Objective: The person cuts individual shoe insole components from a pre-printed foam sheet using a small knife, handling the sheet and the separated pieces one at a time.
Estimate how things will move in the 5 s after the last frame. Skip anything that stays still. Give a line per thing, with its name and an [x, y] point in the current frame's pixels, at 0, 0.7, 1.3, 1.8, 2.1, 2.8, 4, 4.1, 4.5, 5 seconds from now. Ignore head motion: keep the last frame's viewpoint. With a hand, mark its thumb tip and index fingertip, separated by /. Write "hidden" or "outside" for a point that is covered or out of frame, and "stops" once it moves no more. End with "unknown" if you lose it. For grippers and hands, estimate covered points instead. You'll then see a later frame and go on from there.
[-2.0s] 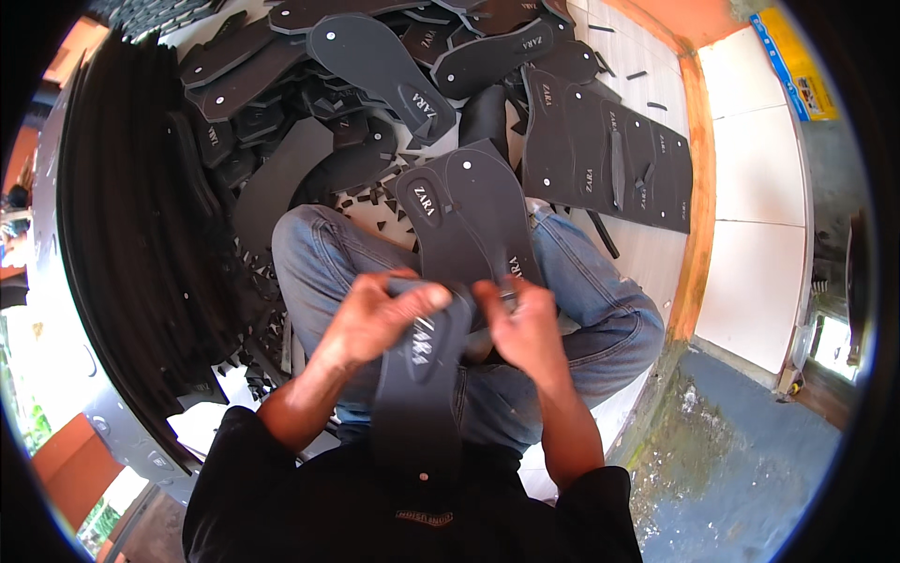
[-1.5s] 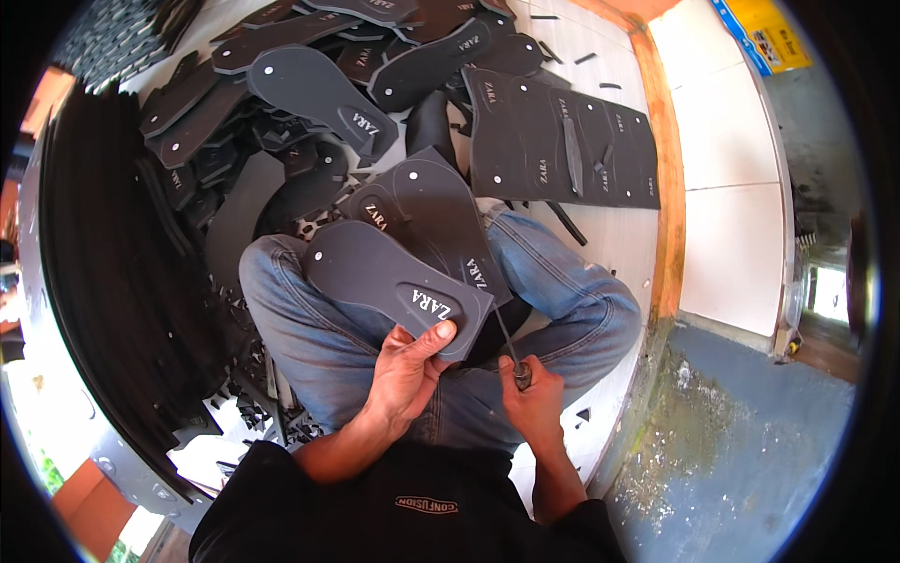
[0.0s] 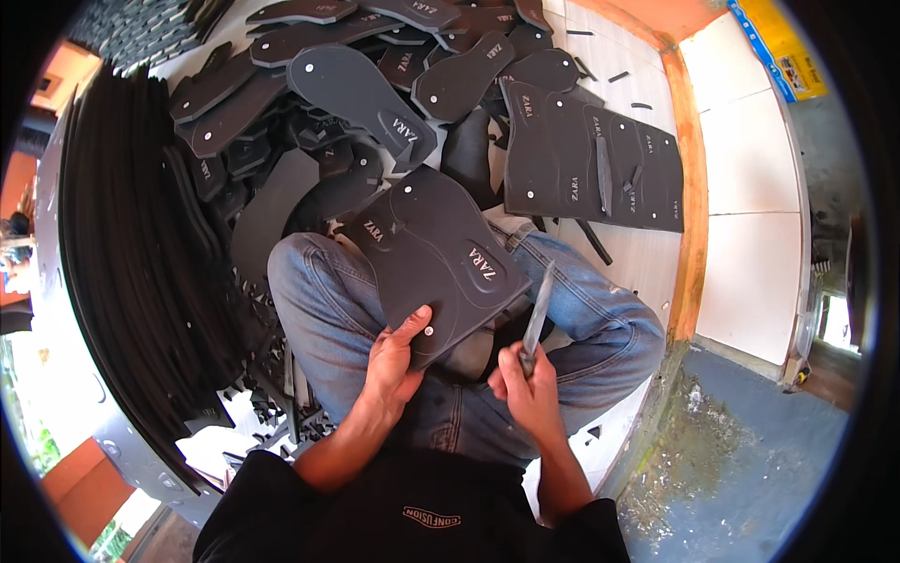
small knife: [536, 321] [507, 383] [493, 358] hidden hidden hidden [395, 174] [419, 176] [597, 290] [500, 367]
dark foam ZARA insole: [405, 281] [404, 291] [402, 291] [401, 289] [398, 293] [394, 294] [364, 326] [355, 341] [399, 327] [412, 399]
dark foam ZARA insole: [453, 236] [445, 239] [445, 240] [439, 239] [433, 246] [423, 248] [433, 260] stops
left hand: [428, 309]/[431, 302] [430, 320]/[438, 316] [431, 321]/[437, 323] [427, 324]/[434, 326] [419, 334]/[425, 331] [411, 337]/[420, 335] [368, 402]/[377, 390] [344, 423]/[356, 403] [248, 341]/[295, 308] [406, 326]/[422, 329]
right hand: [503, 352]/[506, 364] [504, 405]/[504, 399] [488, 369]/[493, 370] [474, 352]/[478, 339] [457, 340]/[463, 310] [462, 311]/[470, 279] [391, 215]/[376, 227] [402, 202]/[365, 226] [537, 315]/[535, 311] [489, 373]/[509, 391]

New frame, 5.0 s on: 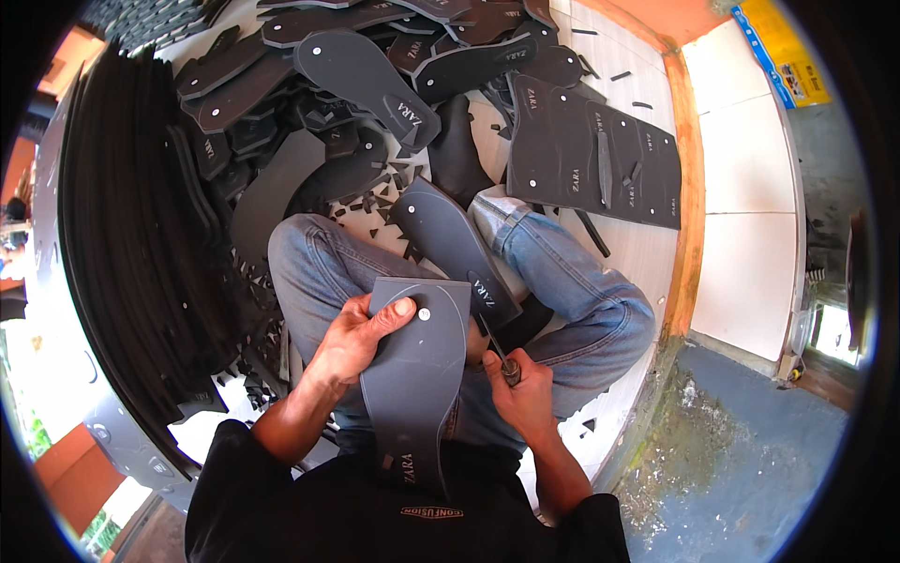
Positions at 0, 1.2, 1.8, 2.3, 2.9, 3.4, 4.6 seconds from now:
small knife: [499, 352] [586, 292] [530, 317] [545, 285] [532, 342] [523, 352] [614, 230]
dark foam ZARA insole: [415, 377] [450, 258] [441, 240] [443, 286] [434, 303] [416, 334] [454, 343]
left hand: [410, 303]/[425, 309] [499, 276]/[503, 295] [496, 254]/[497, 262] [494, 325]/[490, 321] [475, 350]/[475, 346] [366, 248]/[378, 246] [447, 243]/[471, 271]
right hand: [489, 357]/[508, 376] [549, 297]/[545, 325] [523, 321]/[529, 348] [529, 287]/[538, 299] [525, 334]/[533, 354] [487, 392]/[494, 402] [556, 263]/[553, 277]

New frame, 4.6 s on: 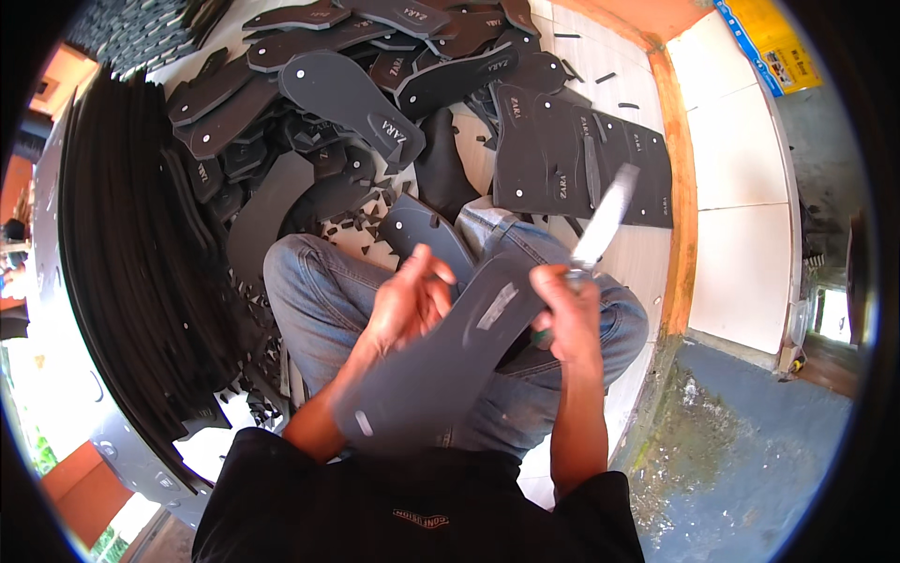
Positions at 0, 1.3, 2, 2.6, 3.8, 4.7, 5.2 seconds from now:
small knife: [596, 234] [504, 283] [498, 252] [491, 375] [547, 353] [505, 349] [488, 363]
dark foam ZARA insole: [443, 355] [386, 287] [432, 23] stops
dark foam ZARA insole: [426, 236] [426, 236] [422, 292] [402, 382] [442, 290] [388, 338] [400, 383]
left hand: [430, 258]/[456, 284] [444, 342]/[447, 340] [397, 219]/[398, 221] [418, 314]/[422, 323] [466, 323]/[475, 331] [348, 275]/[371, 273] [425, 314]/[434, 319]
right hand: [539, 271]/[537, 285] [473, 335]/[478, 346] [465, 305]/[473, 300] [485, 377]/[504, 392] [522, 348]/[533, 372] [471, 392]/[484, 404] [472, 368]/[495, 387]

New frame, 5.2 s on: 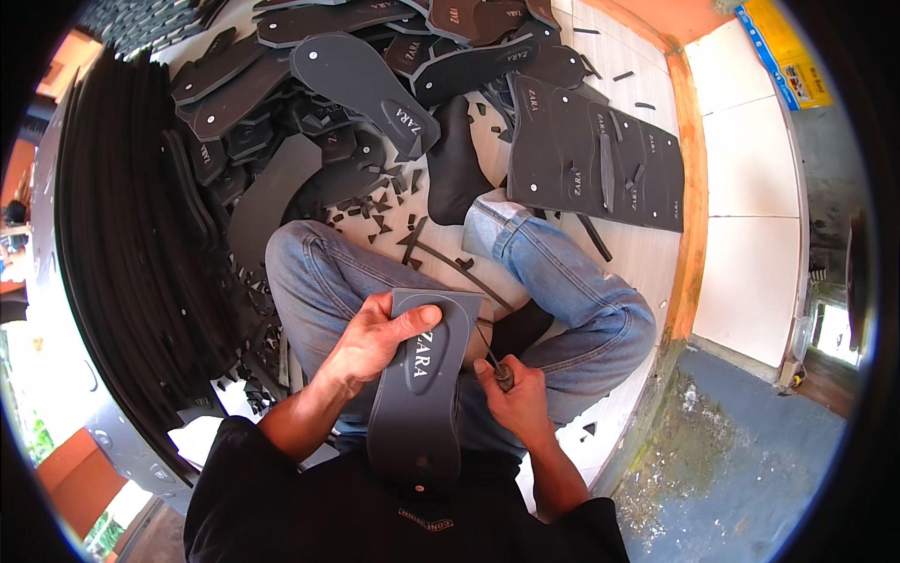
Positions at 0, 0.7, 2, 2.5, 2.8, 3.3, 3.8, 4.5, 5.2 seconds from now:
small knife: [495, 360] [602, 229] [534, 312] [542, 353] [530, 327] [519, 319] [521, 278] [557, 331] [607, 374]
dark foam ZARA insole: [419, 391] [451, 369] [416, 293] [433, 260] [436, 243] [428, 244] [428, 275] hidden hidden
large printed foam sheet: [593, 155] [593, 155] [593, 155] [593, 155] [593, 155] [593, 155] [593, 155] [609, 160] [647, 235]
left hand: [436, 309]/[444, 314] [437, 266]/[469, 293] [469, 337]/[475, 347] [495, 270]/[500, 283] [495, 237]/[495, 248] [492, 251]/[484, 254] [487, 301]/[484, 299] [539, 167]/[523, 167] [490, 262]/[497, 246]
right hand: [479, 365]/[501, 384] [542, 275]/[538, 289] [514, 335]/[518, 352] [524, 342]/[531, 360] [517, 335]/[526, 354] [510, 319]/[518, 344] [506, 281]/[519, 288] [538, 323]/[539, 345] [553, 368]/[558, 365]

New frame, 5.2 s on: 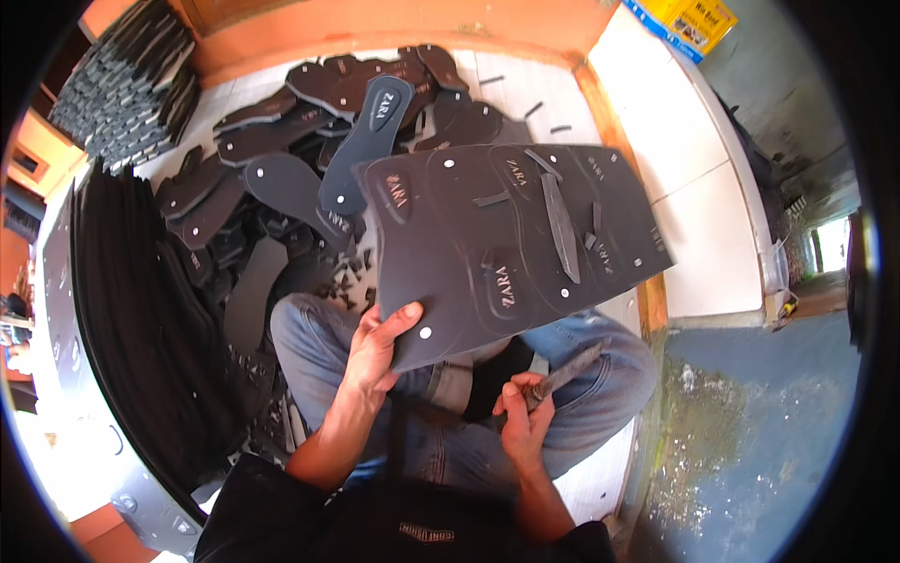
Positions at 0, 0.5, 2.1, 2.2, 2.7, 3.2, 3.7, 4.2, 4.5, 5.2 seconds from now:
small knife: [562, 377] [555, 393] [480, 431] [479, 430] hidden hidden hidden hidden [379, 222] [514, 410]
large printed foam sheet: [513, 242] [493, 270] [455, 321] [454, 320] [449, 323] [447, 321] [448, 317] [476, 260] stops
dark foam ZARA insole: hidden hidden [391, 376] [391, 376] [393, 374] [395, 375] [393, 373] [395, 379] [343, 380] [365, 417]
left hand: [416, 306]/[425, 293] [412, 346]/[422, 338] [412, 406]/[418, 397] [413, 407]/[418, 397] [412, 411]/[418, 403] [410, 410]/[419, 404] [408, 412]/[418, 403] [418, 451]/[426, 438] [342, 451]/[351, 425] [336, 344]/[336, 339]
right hand: [508, 385]/[513, 381] [510, 425]/[511, 423] [470, 436]/[475, 433] [470, 435]/[474, 430] [453, 416]/[455, 392] [456, 393]/[453, 368] [421, 369]/[426, 351] [352, 301]/[368, 297] [372, 249]/[346, 272] [491, 420]/[505, 430]

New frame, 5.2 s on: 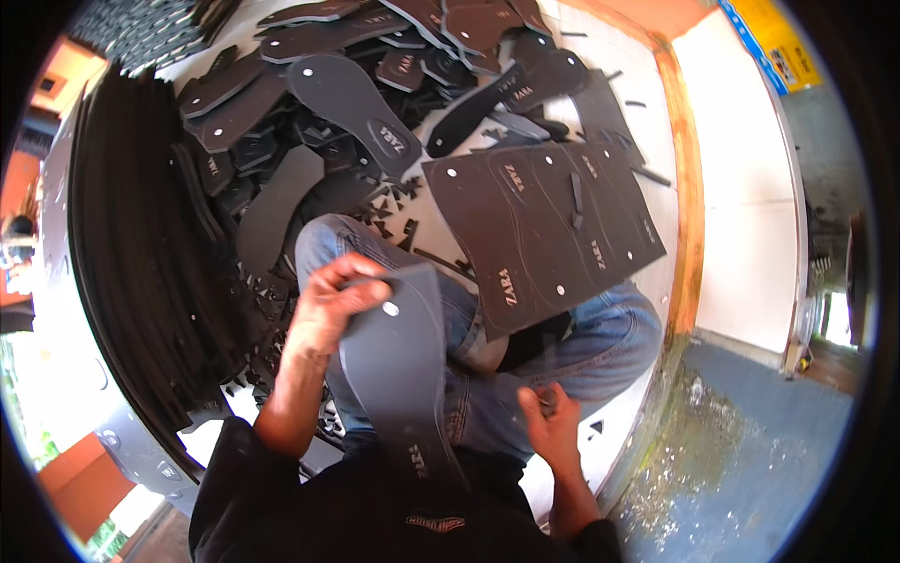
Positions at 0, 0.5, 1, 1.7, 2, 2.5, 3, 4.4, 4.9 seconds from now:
small knife: [548, 387] [512, 383] [560, 239] [565, 374] [554, 393] [537, 328] [551, 348] [535, 371] [513, 347]
dark foam ZARA insole: [398, 373] [438, 404] [465, 387] [471, 304] [460, 321] [455, 321] [467, 274] [415, 375] [438, 399]
left hand: [379, 283]/[378, 276] [459, 324]/[452, 320] [463, 276]/[481, 292] [507, 330]/[511, 338] [500, 356]/[500, 356] [494, 358]/[494, 354] [510, 278]/[514, 293] [399, 270]/[405, 277] [464, 318]/[459, 321]
right hand: [524, 393]/[534, 406] [500, 384]/[515, 393] [538, 285]/[533, 300] [547, 375]/[558, 401] [544, 390]/[553, 408] [527, 338]/[539, 342] [542, 360]/[550, 376] [507, 382]/[518, 395] [498, 347]/[515, 359]

